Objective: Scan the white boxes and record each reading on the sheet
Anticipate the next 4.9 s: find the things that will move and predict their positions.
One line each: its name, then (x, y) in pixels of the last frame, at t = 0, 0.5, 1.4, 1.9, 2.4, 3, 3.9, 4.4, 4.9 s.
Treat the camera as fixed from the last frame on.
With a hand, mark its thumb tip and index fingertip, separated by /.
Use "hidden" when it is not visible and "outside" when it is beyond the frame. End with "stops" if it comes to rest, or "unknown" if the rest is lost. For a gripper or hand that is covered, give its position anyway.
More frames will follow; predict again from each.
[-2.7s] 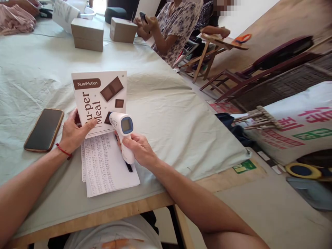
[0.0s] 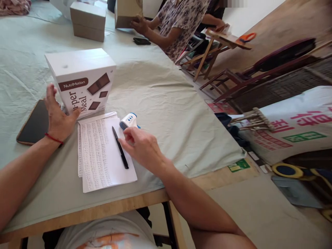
white NutriMotion Super Meal box: (83, 83) (83, 85) (83, 85) (83, 85) (83, 85) (83, 85) (83, 85) (83, 85) (88, 88)
black pen: (120, 147) (123, 136) (134, 147) (133, 148) (134, 147) (136, 147) (138, 146) (138, 149) (126, 151)
left hand: (81, 109)/(54, 81) (105, 152)/(107, 141) (107, 159)/(108, 136) (107, 159)/(109, 136) stops
right hand: (121, 138)/(122, 135) (124, 136)/(118, 127) (115, 146)/(115, 149) (115, 147)/(115, 148) (116, 147)/(116, 148) (117, 146)/(117, 149) (118, 145)/(118, 147) (121, 141)/(117, 140) (125, 138)/(115, 138)

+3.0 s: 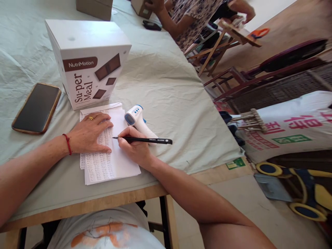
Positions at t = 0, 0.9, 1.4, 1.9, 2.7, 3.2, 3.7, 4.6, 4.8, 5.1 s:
white NutriMotion Super Meal box: (89, 64) (89, 64) (89, 64) (93, 70) (99, 77) (99, 78) (98, 79) (96, 76) stops
white and blue infrared thermometer gun: (139, 122) (139, 122) (139, 122) (139, 122) (151, 109) (125, 118) (125, 119) (152, 109) (151, 109) (147, 110)
black pen: (143, 140) (144, 139) (144, 142) (128, 144) (123, 146) stops
right hand: (120, 138)/(121, 141) (121, 138)/(122, 140) (125, 133)/(121, 132) (129, 130)/(118, 130) (142, 117)/(141, 122) (121, 124)/(119, 128) (121, 126)/(118, 129) (145, 115)/(141, 115) stops

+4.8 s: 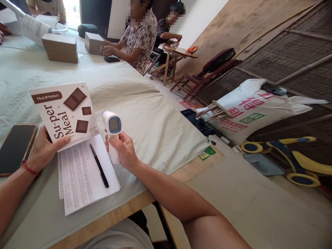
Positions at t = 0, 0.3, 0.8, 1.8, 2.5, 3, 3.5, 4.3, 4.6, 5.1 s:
white NutriMotion Super Meal box: (66, 114) (65, 114) (56, 107) (51, 113) stops
white and blue infrared thermometer gun: (113, 132) (110, 133) (108, 141) (96, 145) stops
black pen: (99, 165) (99, 165) (99, 165) (116, 160) (113, 151) (112, 154) stops
left hand: (75, 136)/(66, 126) (73, 136)/(60, 127) (65, 134)/(38, 119) (95, 182)/(90, 146) (96, 171)/(85, 140) unknown
right hand: (107, 138)/(108, 137) (107, 138)/(108, 138) (110, 147)/(112, 141) (107, 149)/(96, 147) (96, 156)/(97, 154) (95, 157)/(97, 158) (94, 158)/(96, 159) (95, 157)/(97, 159) stops

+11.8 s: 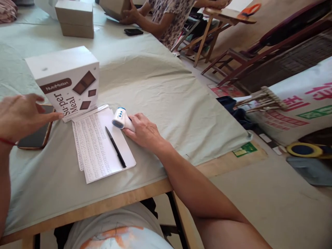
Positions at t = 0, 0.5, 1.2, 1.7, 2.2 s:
white NutriMotion Super Meal box: (66, 82) (50, 55) (89, 101) (88, 100) (86, 99)
left hand: (59, 113)/(42, 102) (67, 95)/(47, 83) (85, 112)/(76, 105) (85, 112)/(77, 104) (90, 118)/(78, 104)
right hand: (124, 129)/(125, 121) (124, 128)/(125, 121) (116, 129)/(118, 132) (113, 126)/(115, 129) (116, 128)/(115, 129)

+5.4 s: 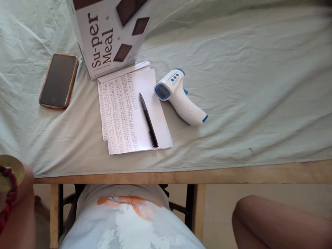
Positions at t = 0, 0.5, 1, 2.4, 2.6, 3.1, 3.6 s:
black pen: (148, 120) (148, 120) (149, 121) (178, 107) stops

